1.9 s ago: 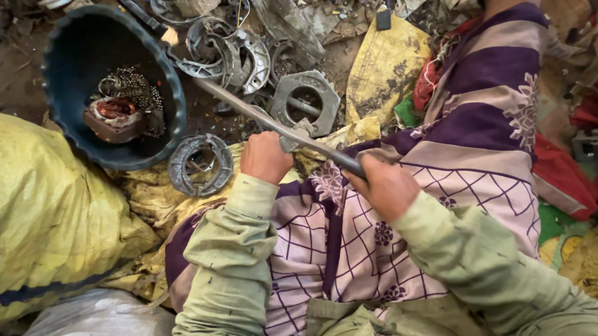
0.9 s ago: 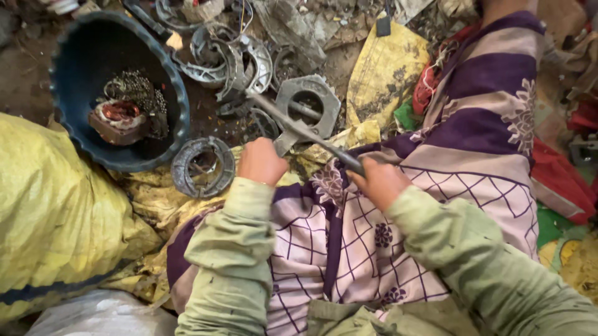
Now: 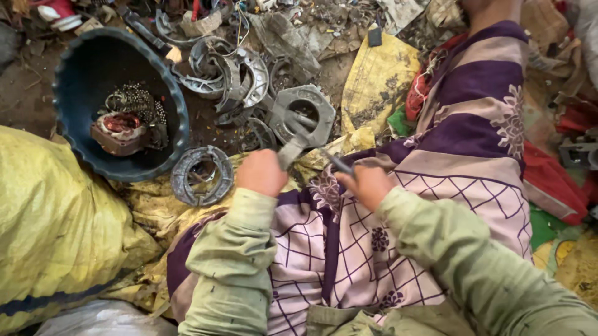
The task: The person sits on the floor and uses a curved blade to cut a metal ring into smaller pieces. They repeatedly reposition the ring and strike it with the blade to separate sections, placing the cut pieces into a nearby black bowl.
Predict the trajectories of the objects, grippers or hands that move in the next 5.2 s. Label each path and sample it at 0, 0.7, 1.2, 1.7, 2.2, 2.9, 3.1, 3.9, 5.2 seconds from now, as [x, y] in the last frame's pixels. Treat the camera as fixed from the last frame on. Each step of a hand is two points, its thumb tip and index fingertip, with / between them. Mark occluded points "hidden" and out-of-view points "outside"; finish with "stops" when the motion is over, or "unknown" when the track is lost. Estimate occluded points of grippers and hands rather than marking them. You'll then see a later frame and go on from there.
curved blade with dark handle: [308, 140] [301, 97] [355, 84] [329, 95] [291, 127] [296, 139] [341, 98] [364, 118] [302, 131]
curved gray metal ring segment: [292, 150] [296, 148] [294, 148] [297, 149] [294, 152] [282, 147] [278, 140] [298, 147] [301, 149]
left hand: [280, 173]/[274, 169] [280, 168]/[277, 167] [280, 172]/[275, 168] [279, 170]/[276, 169] [280, 170]/[275, 169] [277, 173]/[268, 170] [282, 162]/[266, 151] [296, 162]/[289, 145] [284, 160]/[279, 156]
right hand: [334, 175]/[351, 179] [355, 178]/[364, 177] [362, 168]/[364, 173] [356, 173]/[363, 176] [339, 171]/[351, 175] [333, 175]/[355, 190] [361, 147]/[373, 165] [349, 158]/[358, 167] [339, 175]/[358, 174]

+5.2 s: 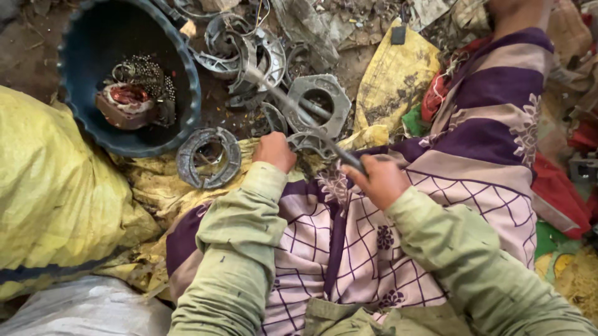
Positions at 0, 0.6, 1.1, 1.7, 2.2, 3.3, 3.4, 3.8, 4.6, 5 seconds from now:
curved blade with dark handle: [310, 122] [324, 93] [342, 91] [300, 120] [333, 103] [319, 105] [350, 88] [327, 91] [340, 88] [312, 123]
curved gray metal ring segment: [306, 141] [306, 145] [299, 138] [301, 138] [296, 122] [296, 132] [298, 132] [298, 134] [305, 141] [303, 146]
left hand: [288, 150]/[283, 145] [287, 152]/[282, 147] [284, 145]/[278, 142] [280, 145]/[277, 139] [277, 134]/[273, 125] [285, 146]/[283, 143] [286, 147]/[284, 143] [286, 150]/[281, 147] [302, 173]/[293, 158] [309, 179]/[298, 167]
right hand: [344, 171]/[363, 171] [362, 167]/[371, 158] [363, 159]/[374, 156] [345, 166]/[362, 167] [360, 162]/[371, 160] [347, 166]/[356, 171] [359, 167]/[364, 172] [356, 162]/[364, 173] [359, 156]/[367, 166] [335, 171]/[352, 183]

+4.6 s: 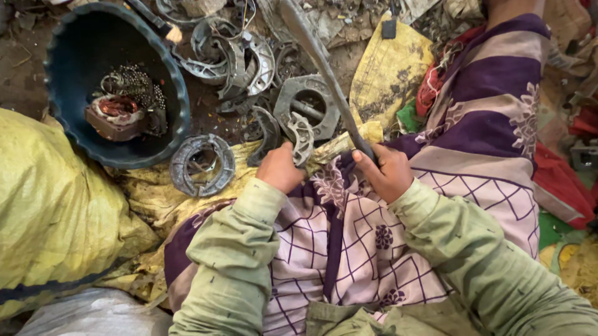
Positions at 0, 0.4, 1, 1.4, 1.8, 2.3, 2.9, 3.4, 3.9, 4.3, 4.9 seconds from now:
curved blade with dark handle: [334, 86] [307, 122] [332, 87] [304, 105] [303, 126] [300, 117] [318, 91] [309, 94] [324, 101] [322, 93] [336, 97]
right hand: [356, 154]/[365, 163] [333, 170]/[351, 181] [351, 161]/[351, 169] [344, 164]/[354, 173] [326, 168]/[345, 180] [326, 166]/[343, 180] [342, 159]/[343, 171] [343, 164]/[345, 168] [344, 164]/[347, 165] [347, 165]/[345, 173] [353, 157]/[354, 169]

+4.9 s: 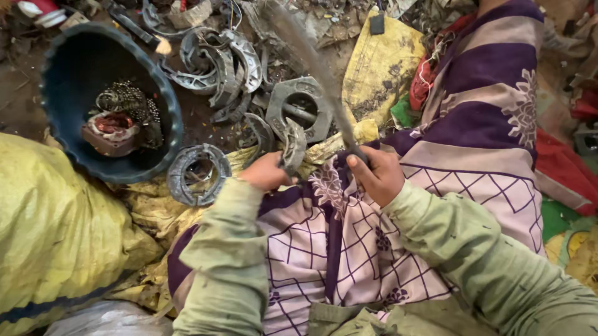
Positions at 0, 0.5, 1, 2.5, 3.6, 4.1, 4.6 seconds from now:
curved blade with dark handle: [330, 96] [322, 91] [309, 122] [343, 90] hidden [579, 83] [565, 44]
curved gray metal ring segment: [294, 146] [285, 144] [299, 148] [305, 146] [323, 116] [329, 115] [324, 116]
left hand: [295, 182]/[290, 169] [286, 157]/[278, 144] [289, 161]/[286, 146] [307, 162]/[298, 148] [307, 135]/[306, 112] stops
right hand: [351, 156]/[353, 167] [344, 155]/[353, 152] [341, 170]/[356, 176] [366, 149]/[371, 156] [375, 148]/[387, 143] [478, 122]/[447, 127] [490, 121]/[455, 127]

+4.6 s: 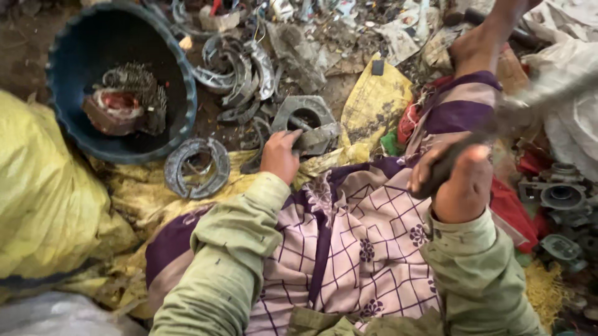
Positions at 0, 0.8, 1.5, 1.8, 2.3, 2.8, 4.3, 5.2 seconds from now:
curved blade with dark handle: [519, 112] [324, 119] [369, 142] [384, 140] [412, 138] [444, 135] [495, 128] hidden
left hand: [297, 150]/[302, 128] [289, 153]/[294, 132] [289, 154]/[295, 134] [290, 156]/[294, 135] [289, 155]/[293, 135] [291, 155]/[292, 137] [295, 155]/[296, 135] [293, 152]/[298, 133]
right hand: [460, 163]/[430, 165] [345, 171]/[350, 179] [374, 161]/[376, 173] [361, 164]/[369, 170] [367, 166]/[373, 170] [382, 168]/[378, 169] [394, 173]/[386, 167] [389, 173]/[382, 183]

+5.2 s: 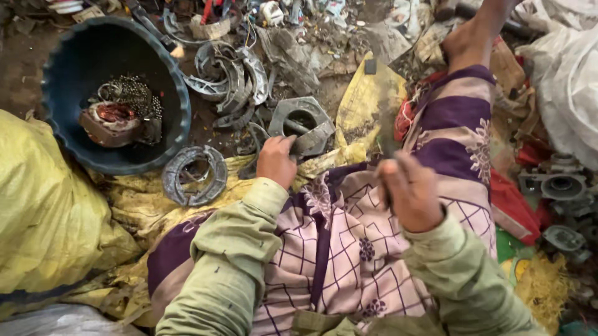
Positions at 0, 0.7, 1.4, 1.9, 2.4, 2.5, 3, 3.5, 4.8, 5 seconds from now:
curved blade with dark handle: hidden hidden [352, 137] [323, 119] [322, 113] [348, 128] [340, 140] [346, 142] [348, 137] [348, 137]
curved gray metal ring segment: [312, 138] [313, 139] [306, 140] [298, 140] [295, 132] [297, 135] [295, 130] [308, 145] [318, 157] [325, 162]
left hand: [291, 154]/[296, 135] [292, 152]/[297, 132] [288, 152]/[292, 131] [278, 151]/[285, 129] [281, 149]/[281, 126] [283, 150]/[281, 128] [277, 149]/[270, 126] [278, 162]/[280, 135] [292, 177]/[296, 151] [298, 183]/[303, 155]
right hand: [387, 171]/[381, 181] [374, 164]/[370, 171] [359, 165]/[363, 181] [343, 159]/[349, 176] [338, 159]/[346, 177] [351, 155]/[353, 177] [336, 181]/[349, 180] [345, 164]/[349, 166] [339, 172]/[346, 154] [339, 171]/[344, 159]

